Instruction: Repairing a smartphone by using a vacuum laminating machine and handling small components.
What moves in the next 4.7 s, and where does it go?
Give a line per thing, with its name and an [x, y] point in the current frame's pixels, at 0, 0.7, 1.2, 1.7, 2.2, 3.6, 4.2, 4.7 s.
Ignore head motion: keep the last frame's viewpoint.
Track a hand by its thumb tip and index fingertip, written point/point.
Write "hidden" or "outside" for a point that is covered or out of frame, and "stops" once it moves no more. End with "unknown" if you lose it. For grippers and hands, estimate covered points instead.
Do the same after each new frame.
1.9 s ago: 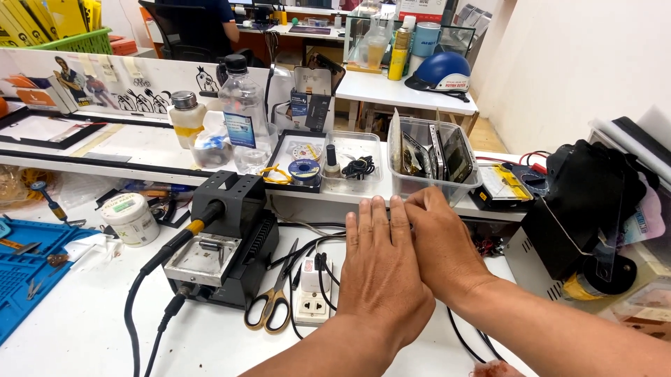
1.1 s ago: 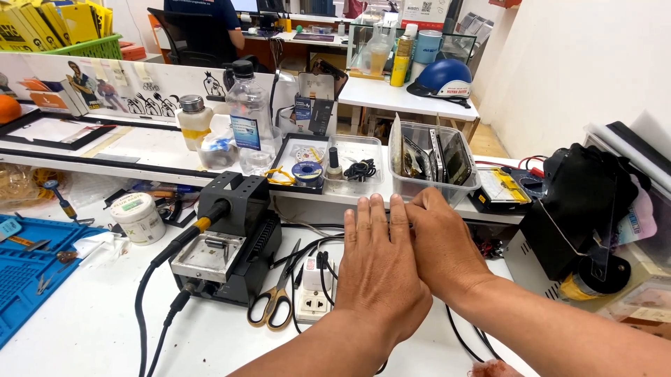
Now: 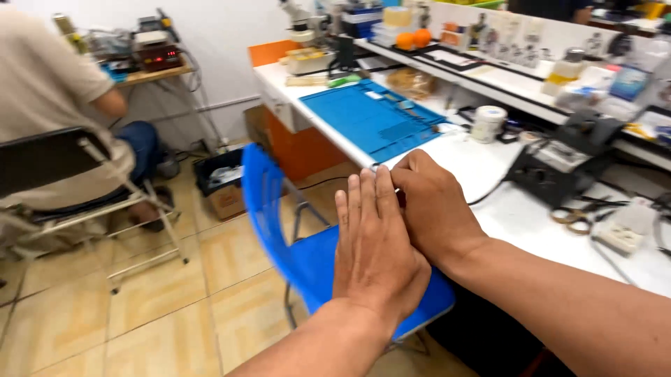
left hand: [396, 234]/[377, 169] [32, 312]/outside outside outside outside outside outside outside
right hand: [384, 199]/[385, 187] [5, 291]/outside outside outside outside outside outside outside

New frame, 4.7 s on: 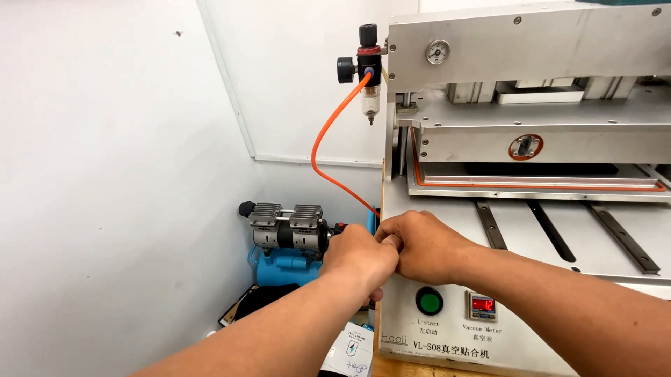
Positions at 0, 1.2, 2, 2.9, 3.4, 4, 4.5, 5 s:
left hand: [400, 238]/[380, 270] [379, 257]/[378, 271] stops
right hand: [392, 258]/[381, 253] [381, 277]/[372, 261] [381, 279]/[375, 265] stops

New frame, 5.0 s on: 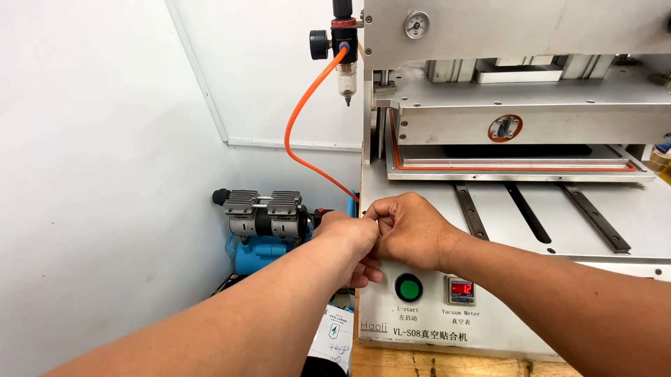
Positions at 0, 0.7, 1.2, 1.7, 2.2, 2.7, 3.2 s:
left hand: [372, 235]/[372, 248] [371, 236]/[372, 249] [370, 236]/[372, 249] [371, 236]/[374, 248] [374, 235]/[376, 247] [375, 234]/[377, 247] [349, 221]/[351, 229]
right hand: [371, 253]/[366, 239] [373, 255]/[368, 240] [373, 253]/[366, 240] [373, 253]/[368, 239] [374, 252]/[369, 238] [377, 250]/[371, 238] [353, 233]/[346, 220]

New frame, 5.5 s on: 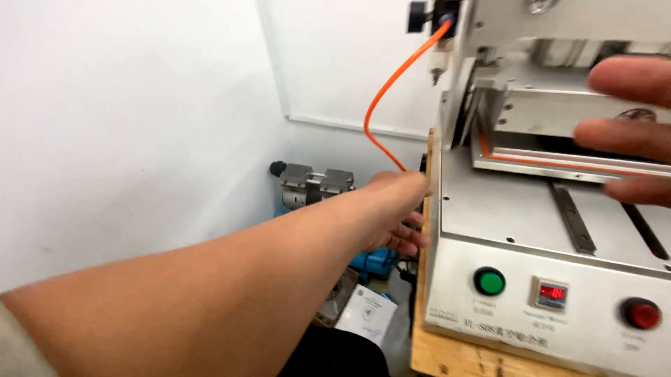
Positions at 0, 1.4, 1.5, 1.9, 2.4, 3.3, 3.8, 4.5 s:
left hand: [403, 192]/[390, 201] [418, 312]/[416, 225] [420, 315]/[416, 226] [436, 316]/[427, 226] [434, 318]/[428, 231] [434, 322]/[437, 237] [439, 329]/[435, 237] [438, 327]/[449, 242]

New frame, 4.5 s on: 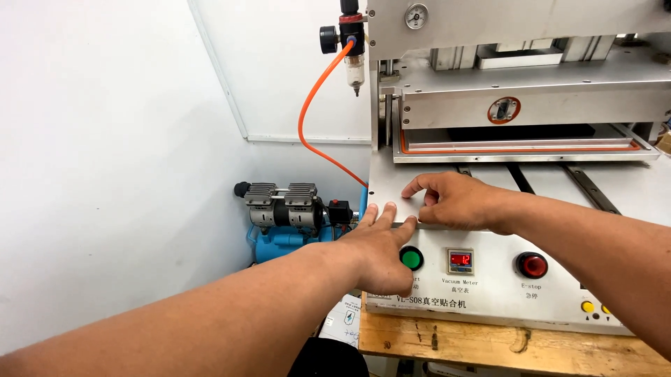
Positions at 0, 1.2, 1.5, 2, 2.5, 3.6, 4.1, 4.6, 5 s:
left hand: [401, 290]/[411, 217] [398, 278]/[411, 241] [403, 279]/[414, 239] [407, 279]/[403, 250] [401, 280]/[413, 233] [396, 255]/[401, 231] [395, 260]/[396, 239] [395, 261]/[390, 244] [397, 258]/[410, 226]
right hand: [414, 219]/[405, 200] [431, 218]/[412, 199] [433, 215]/[415, 196] [433, 214]/[418, 196] [429, 216]/[413, 198] [425, 205]/[411, 189] stops

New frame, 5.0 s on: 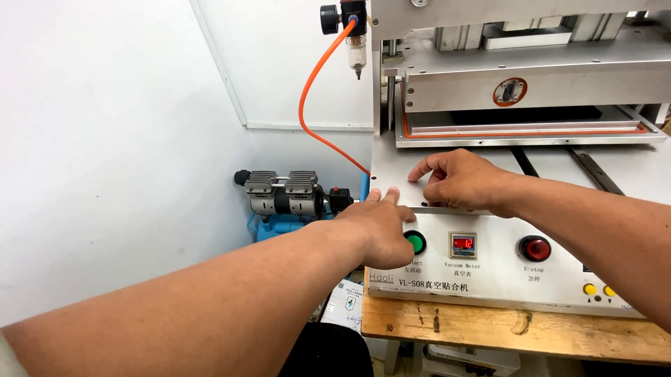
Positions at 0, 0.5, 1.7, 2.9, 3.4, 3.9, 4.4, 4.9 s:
left hand: [397, 250]/[409, 217] [403, 248]/[409, 227] [406, 258]/[400, 233] [406, 252]/[397, 232] [411, 255]/[399, 231] [413, 252]/[401, 222] [413, 259]/[402, 207] [412, 251]/[400, 198]
right hand: [426, 198]/[412, 185] [429, 197]/[417, 184] [422, 202]/[418, 189] [420, 205]/[418, 192] [423, 207]/[422, 193] stops

